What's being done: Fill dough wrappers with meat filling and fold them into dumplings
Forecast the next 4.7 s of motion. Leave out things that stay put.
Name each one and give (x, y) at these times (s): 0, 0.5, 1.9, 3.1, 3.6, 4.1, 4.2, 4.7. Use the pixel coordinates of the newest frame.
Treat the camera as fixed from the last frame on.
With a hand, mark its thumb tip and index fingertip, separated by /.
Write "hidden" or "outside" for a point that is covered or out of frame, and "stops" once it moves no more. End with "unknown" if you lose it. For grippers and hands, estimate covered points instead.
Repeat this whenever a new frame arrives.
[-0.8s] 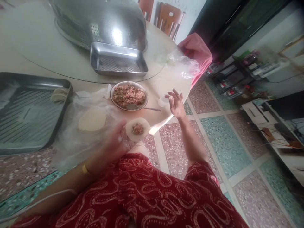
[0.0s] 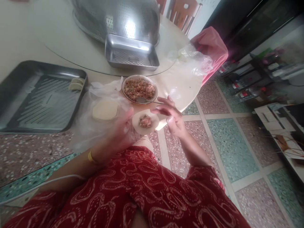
round dumpling wrapper with meat filling: (145, 122) (143, 122) hidden (140, 112) (144, 116) (138, 118) (135, 120) (134, 113)
right hand: (168, 119)/(152, 109) (170, 120)/(155, 113) (165, 123)/(154, 113) (180, 94)/(174, 93) (163, 112)/(148, 103) (141, 120)/(128, 111) (138, 123)/(126, 114) (136, 134)/(125, 122)

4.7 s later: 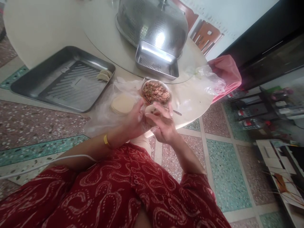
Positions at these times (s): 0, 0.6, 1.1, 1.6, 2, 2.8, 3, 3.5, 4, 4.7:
round dumpling wrapper with meat filling: (152, 112) (161, 119) (161, 120) (156, 118) (157, 112) (158, 108) (159, 108) (160, 110) (160, 111) (163, 117)
left hand: (144, 100)/(162, 103) (152, 104)/(169, 109) (154, 103)/(172, 109) (147, 103)/(166, 107) (147, 95)/(167, 100) (145, 91)/(165, 94) (145, 92)/(165, 96) (147, 91)/(170, 95) (149, 95)/(171, 98) (152, 97)/(175, 107)
right hand: (153, 131)/(145, 118) (191, 104)/(184, 105) (177, 122)/(165, 112) (160, 125)/(150, 114) (154, 137)/(147, 121) (166, 140)/(158, 129) (171, 132)/(159, 126) (159, 136)/(156, 128) (157, 134)/(149, 130) (164, 127)/(166, 125)

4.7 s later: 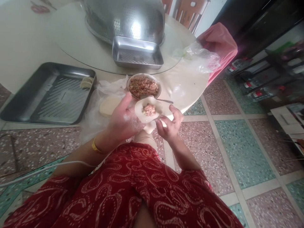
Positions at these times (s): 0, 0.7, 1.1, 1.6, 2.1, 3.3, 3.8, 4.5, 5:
round dumpling wrapper with meat filling: (149, 110) (151, 113) (149, 119) (146, 121) (147, 119) (145, 116) (146, 118) stops
left hand: (131, 93)/(156, 97) (133, 92)/(163, 103) (146, 107)/(156, 108) (150, 118)/(151, 120) (146, 115)/(153, 117) (141, 106)/(149, 107) (146, 110)/(153, 113) (148, 118)/(150, 119) (147, 116)/(151, 116)
right hand: (155, 119)/(155, 118) (151, 121)/(153, 122) (144, 125)/(144, 127) (144, 125)/(142, 125) (150, 119)/(148, 120) (149, 127)/(148, 127) (146, 125)/(144, 127) (148, 124)/(145, 124) (148, 120)/(149, 110)

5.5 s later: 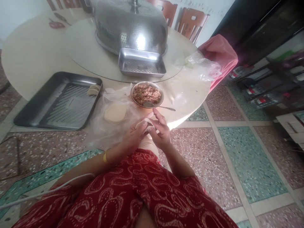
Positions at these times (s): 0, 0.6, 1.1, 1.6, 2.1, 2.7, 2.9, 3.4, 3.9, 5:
round dumpling wrapper with meat filling: (149, 125) (147, 128) (142, 126) (139, 123) (137, 123) (135, 123) (136, 123) (134, 123) (131, 126) (129, 124)
left hand: (148, 120)/(154, 117) (143, 127)/(143, 126) (140, 125)/(138, 126) (137, 121)/(136, 123) (137, 121)/(138, 122) (133, 124)/(136, 120) (132, 123)/(132, 123) (131, 123)/(131, 124) (127, 126)/(129, 126) (127, 126)/(124, 127)
right hand: (149, 127)/(144, 121) (149, 127)/(146, 126) (145, 125)/(143, 124) (141, 124)/(138, 123) (139, 124)/(138, 124) (139, 124)/(134, 118) (140, 124)/(135, 119) (137, 125)/(134, 123) (132, 127)/(130, 123) (132, 123)/(131, 121)

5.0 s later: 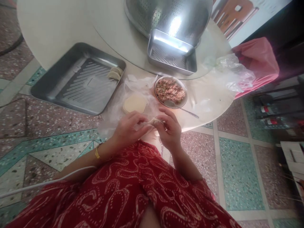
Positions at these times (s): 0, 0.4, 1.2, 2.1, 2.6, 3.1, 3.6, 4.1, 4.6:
left hand: (150, 125)/(146, 124) (149, 124)/(147, 122) (154, 124)/(154, 115) (155, 118)/(156, 115) (156, 119)/(154, 116) (156, 121)/(155, 118) (158, 119)/(156, 116) (156, 119)/(154, 117) (160, 122)/(156, 119)
right hand: (155, 122)/(154, 120) (153, 122)/(150, 120) (154, 118)/(149, 107) (165, 119)/(161, 118) (162, 116)/(162, 118) (160, 115)/(162, 119) (160, 117)/(156, 118) (162, 120)/(161, 121) (162, 118)/(161, 121)

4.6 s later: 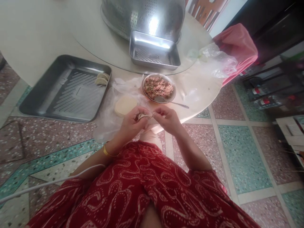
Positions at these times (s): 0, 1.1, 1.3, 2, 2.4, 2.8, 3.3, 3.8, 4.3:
round dumpling wrapper with meat filling: (147, 118) (147, 118) (148, 117) (149, 117) (151, 117) (154, 117) (156, 124) hidden hidden
left hand: (151, 118)/(147, 115) (152, 118)/(149, 114) (152, 117)/(150, 113) (154, 117)/(151, 114) (155, 117)/(153, 115) (157, 117)/(154, 116) (160, 125)/(159, 125) (168, 134)/(167, 135) (170, 136)/(170, 134)
right hand: (152, 114)/(152, 117) (156, 116)/(152, 117) (156, 116)/(151, 116) (156, 116)/(155, 115) (158, 117)/(157, 116) (158, 118)/(158, 117) (173, 109)/(157, 108) (170, 114)/(161, 112) (171, 115)/(165, 115)

